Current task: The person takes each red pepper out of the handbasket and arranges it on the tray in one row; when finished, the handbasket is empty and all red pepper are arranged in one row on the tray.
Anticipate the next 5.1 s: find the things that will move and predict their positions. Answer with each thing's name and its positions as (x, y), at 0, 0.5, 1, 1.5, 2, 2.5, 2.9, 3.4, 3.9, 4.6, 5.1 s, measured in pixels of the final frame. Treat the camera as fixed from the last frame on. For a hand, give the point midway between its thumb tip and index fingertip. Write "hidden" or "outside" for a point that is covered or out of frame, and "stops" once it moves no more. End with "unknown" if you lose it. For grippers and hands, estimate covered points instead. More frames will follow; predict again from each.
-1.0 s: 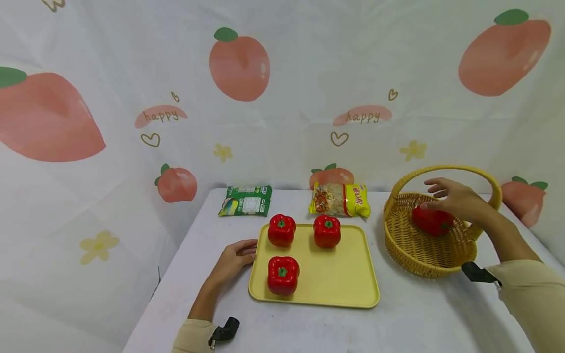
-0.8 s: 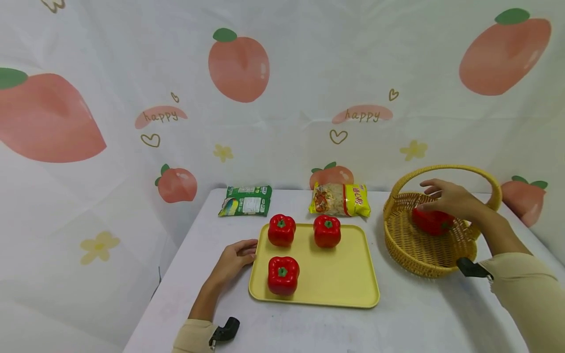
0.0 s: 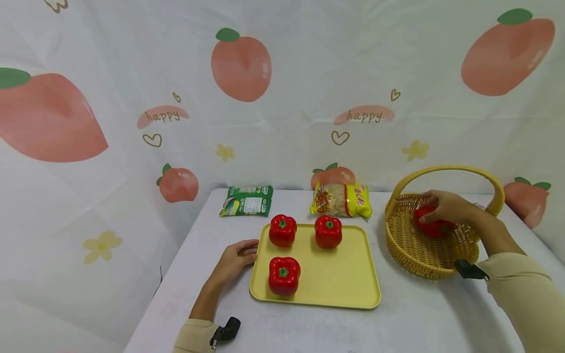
red bell pepper: (434, 221) (435, 221) (431, 217) (429, 213) (428, 215) (434, 222) (437, 227) (407, 236) (362, 258) (338, 274) (337, 276)
right hand: (421, 209) (424, 212) (424, 207) (426, 208) (426, 211) (432, 220) (431, 224) (399, 235) (359, 256) (334, 276) (332, 280)

